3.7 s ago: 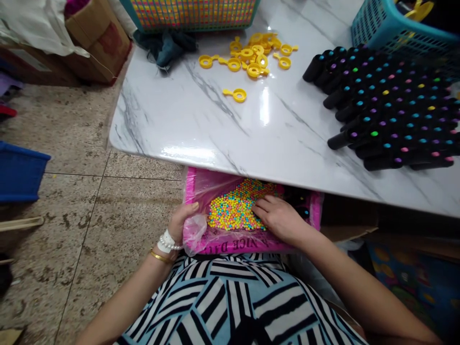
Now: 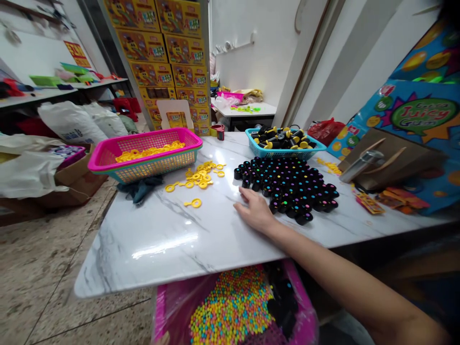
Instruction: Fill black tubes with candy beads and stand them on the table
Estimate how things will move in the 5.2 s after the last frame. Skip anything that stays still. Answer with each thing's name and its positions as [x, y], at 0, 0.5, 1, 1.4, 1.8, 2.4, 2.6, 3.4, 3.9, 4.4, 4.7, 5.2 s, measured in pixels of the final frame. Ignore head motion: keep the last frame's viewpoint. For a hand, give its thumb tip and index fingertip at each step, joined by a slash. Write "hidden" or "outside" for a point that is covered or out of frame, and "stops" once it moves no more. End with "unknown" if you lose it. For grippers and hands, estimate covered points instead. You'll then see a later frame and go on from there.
pink bag-lined basket of candy beads: hidden [236, 313] [234, 318] [233, 324] [236, 318] [232, 323] stops
black tube: [244, 196] [246, 192] [248, 189] stops
black tube: hidden hidden hidden hidden hidden [243, 308] [240, 303] [232, 339] [247, 326] [245, 325] [247, 322] [247, 317]
right hand: [237, 205]/[234, 192] [254, 217]/[248, 214] [258, 174]/[246, 172] [266, 291]/[257, 285] [253, 285]/[246, 273] [249, 311]/[236, 299] [244, 311]/[236, 292] [240, 344]/[229, 336] [255, 329]/[239, 315] [255, 325]/[238, 317] [256, 323]/[238, 316] [253, 319]/[239, 311]

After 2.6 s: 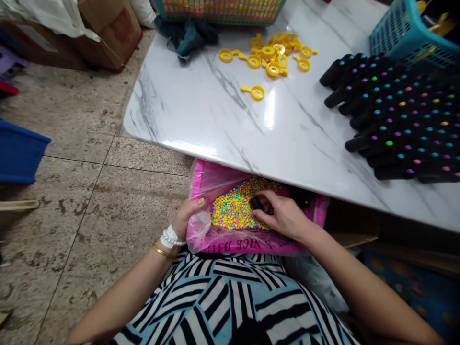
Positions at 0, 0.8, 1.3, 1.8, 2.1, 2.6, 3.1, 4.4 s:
black tube: [257, 203] [243, 218] [268, 219] [265, 217] [264, 217] [270, 214] [254, 223] [344, 115]
right hand: [258, 210]/[255, 195] [248, 223]/[240, 216] [270, 223]/[263, 209] [270, 221]/[258, 210] [268, 220]/[257, 210] [271, 217]/[262, 207] [258, 225]/[247, 219] [279, 211]/[276, 206]

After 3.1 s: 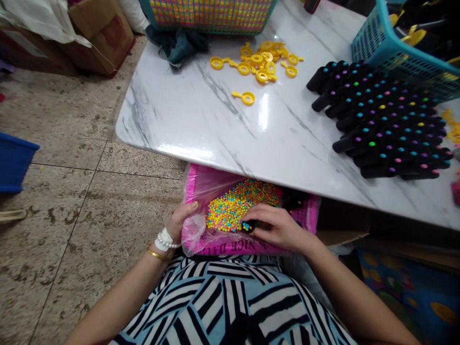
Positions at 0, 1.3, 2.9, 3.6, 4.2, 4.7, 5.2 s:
black tube: [249, 225] [328, 119] stops
black tube: hidden [267, 209] [266, 220] [297, 166] [331, 133] stops
black tube: hidden hidden hidden hidden hidden [279, 221] [251, 217]
right hand: [252, 227]/[242, 222] [272, 212]/[269, 208] [273, 226]/[261, 212] [303, 171]/[300, 152] [312, 188]/[300, 178] [284, 233]/[273, 227] [254, 224]/[244, 214]

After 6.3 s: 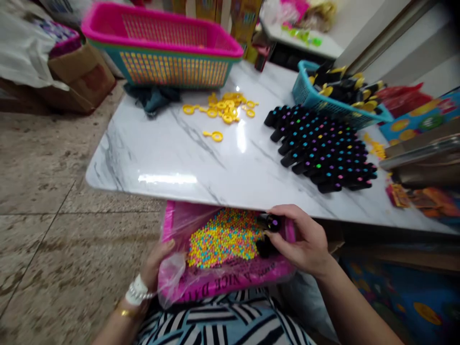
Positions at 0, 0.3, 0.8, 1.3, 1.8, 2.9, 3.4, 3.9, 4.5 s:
black tube: [270, 222] [280, 173] [284, 163] stops
black tube: hidden hidden [271, 241] [243, 238] [229, 249] [289, 181] stops
black tube: hidden hidden hidden hidden hidden [259, 243] [241, 234] [237, 251] [235, 257]
right hand: [271, 229]/[269, 213] [282, 177]/[282, 165] [273, 250]/[272, 237] [253, 243]/[242, 235] [235, 250]/[224, 245] [275, 216]/[280, 222] [241, 250]/[237, 232] [243, 249]/[234, 241] [243, 254]/[227, 249]

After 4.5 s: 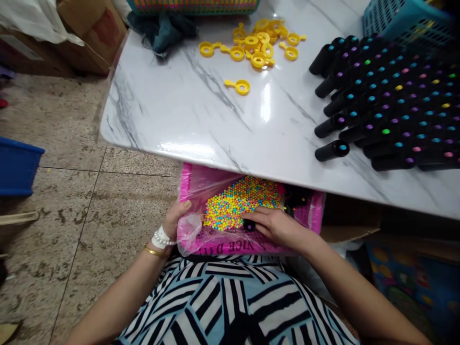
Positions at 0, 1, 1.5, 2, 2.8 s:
black tube: [332, 150] [332, 150] [332, 150] [332, 150] [291, 220]
black tube: [249, 225] [240, 219] [311, 208] [355, 153] [351, 158]
right hand: [257, 224]/[242, 217] [246, 220]/[239, 214] [303, 213]/[307, 198] [342, 163]/[364, 157] [292, 226]/[290, 206]

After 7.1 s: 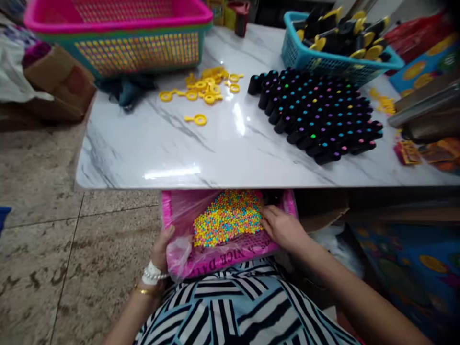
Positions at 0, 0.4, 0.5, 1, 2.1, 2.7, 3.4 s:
black tube: hidden [270, 208] [260, 205] [238, 213] [238, 219] [284, 175] [286, 145]
right hand: [262, 218]/[258, 215] [268, 212]/[270, 203] [262, 216]/[262, 212] [246, 221]/[231, 219] [234, 226]/[228, 219] [275, 185]/[281, 175] [275, 212]/[274, 212]

